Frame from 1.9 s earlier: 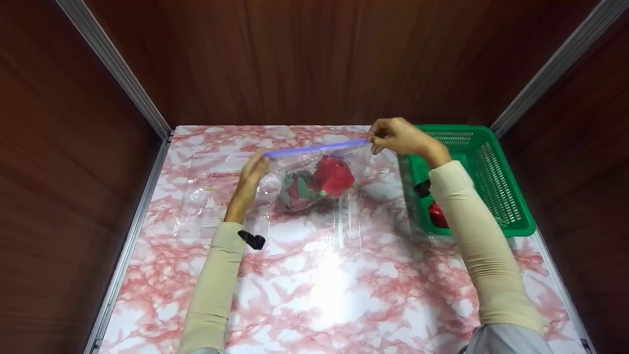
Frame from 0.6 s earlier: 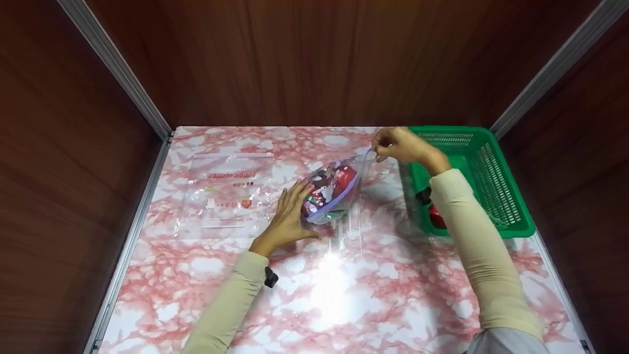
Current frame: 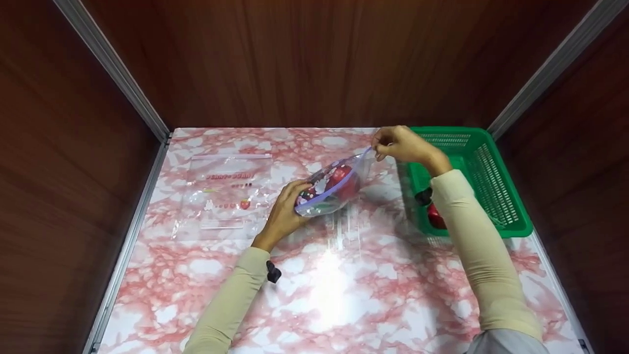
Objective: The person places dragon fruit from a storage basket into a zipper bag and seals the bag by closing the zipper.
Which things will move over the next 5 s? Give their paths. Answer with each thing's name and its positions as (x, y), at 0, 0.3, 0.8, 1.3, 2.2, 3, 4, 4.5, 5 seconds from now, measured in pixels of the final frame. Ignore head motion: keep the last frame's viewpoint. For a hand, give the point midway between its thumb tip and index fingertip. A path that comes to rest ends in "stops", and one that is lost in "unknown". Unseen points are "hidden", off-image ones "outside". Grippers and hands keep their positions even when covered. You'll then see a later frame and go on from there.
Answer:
purple-zip clear bag with two dragon fruits: (332, 187) (330, 186) (326, 183) (326, 180) (328, 177) (331, 173) (333, 168) (334, 162) (336, 160)
left hand: (319, 197) (313, 188) (312, 182) (310, 180) (308, 178) (316, 182) (316, 175) (319, 169) (319, 165)
right hand: (378, 146) (380, 140) (382, 137) (376, 144) (360, 174) (363, 164) (358, 163) (360, 163) (361, 157)

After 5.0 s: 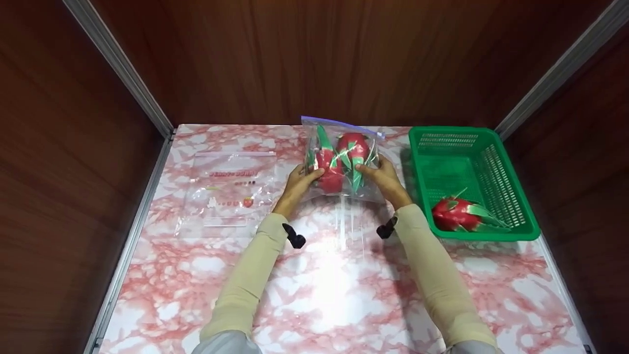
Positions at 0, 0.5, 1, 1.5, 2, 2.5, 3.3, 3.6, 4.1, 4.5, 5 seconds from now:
left hand: (324, 164) (324, 158) (323, 154) (323, 156) (323, 156) (322, 158) (310, 162) (303, 159) (288, 155) (277, 156) (261, 158)
right hand: (366, 156) (366, 149) (366, 143) (367, 144) (370, 152) (373, 152) (376, 152) (370, 151) (355, 153) (339, 158) (320, 164)

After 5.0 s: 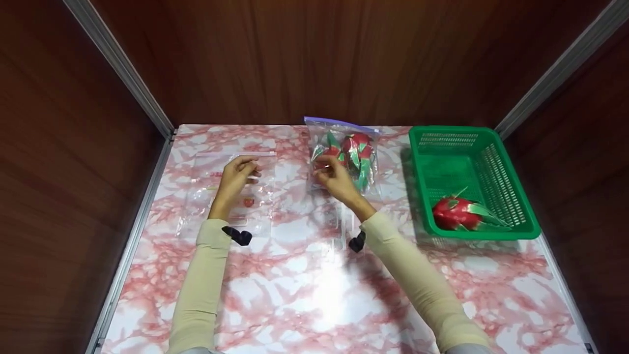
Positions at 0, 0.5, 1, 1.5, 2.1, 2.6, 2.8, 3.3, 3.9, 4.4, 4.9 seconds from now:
pink-zip clear bag with strawberry print: (230, 194) (230, 194) (230, 194) (230, 194) (230, 194) (236, 192) (240, 192) (244, 198) stops
left hand: (261, 158) (247, 160) (236, 165) (223, 172) (215, 179) (210, 184) (211, 187) (209, 189) (210, 192) (207, 187) (210, 178)
right hand: (320, 164) (305, 167) (299, 172) (292, 176) (286, 184) (286, 191) (287, 193) (292, 194) (293, 194) (291, 193) (290, 183)

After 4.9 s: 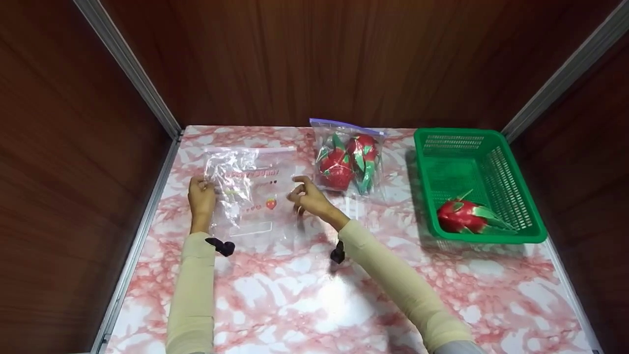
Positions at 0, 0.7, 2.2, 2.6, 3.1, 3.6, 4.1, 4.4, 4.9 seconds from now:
pink-zip clear bag with strawberry print: (253, 199) (266, 190) (295, 194) (299, 196) stops
left hand: (216, 178) (227, 168) (255, 176) (260, 182) (259, 175) (248, 159) (280, 137) (304, 130) (333, 129)
right hand: (295, 184) (310, 172) (346, 158) (350, 151) stops

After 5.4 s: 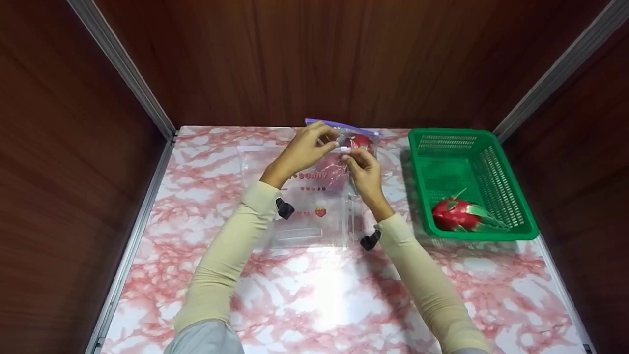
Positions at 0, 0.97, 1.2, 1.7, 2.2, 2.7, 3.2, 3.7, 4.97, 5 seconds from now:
pink-zip clear bag with strawberry print: (296, 197) (296, 196) (296, 197) (296, 199) (300, 202) (307, 202) (309, 200) (314, 199) (330, 195) (330, 195)
left hand: (343, 139) (346, 146) (349, 146) (351, 147) (348, 149) (337, 148) (333, 148) (328, 147) (315, 144) (315, 144)
right hand: (349, 153) (348, 151) (347, 151) (349, 151) (349, 153) (356, 150) (361, 150) (369, 149) (389, 148) (389, 148)

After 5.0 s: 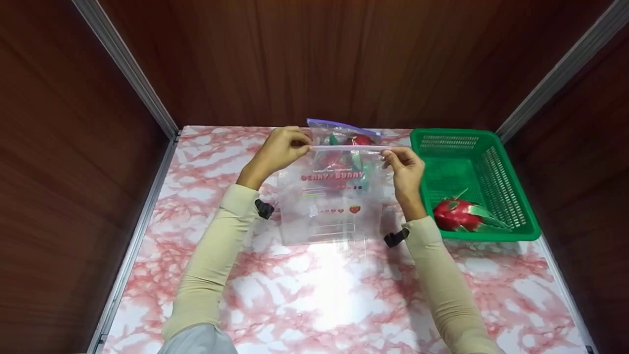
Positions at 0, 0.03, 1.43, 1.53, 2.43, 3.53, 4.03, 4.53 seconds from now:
pink-zip clear bag with strawberry print: (331, 195) (331, 195) (343, 194) (342, 194) (328, 199) (335, 194) (345, 195) (345, 198)
left hand: (316, 144) (316, 144) (306, 139) (306, 139) (306, 130) (316, 136) (322, 138) (322, 144)
right hand: (390, 148) (390, 148) (406, 147) (404, 147) (372, 162) (350, 144) (326, 140) (326, 143)

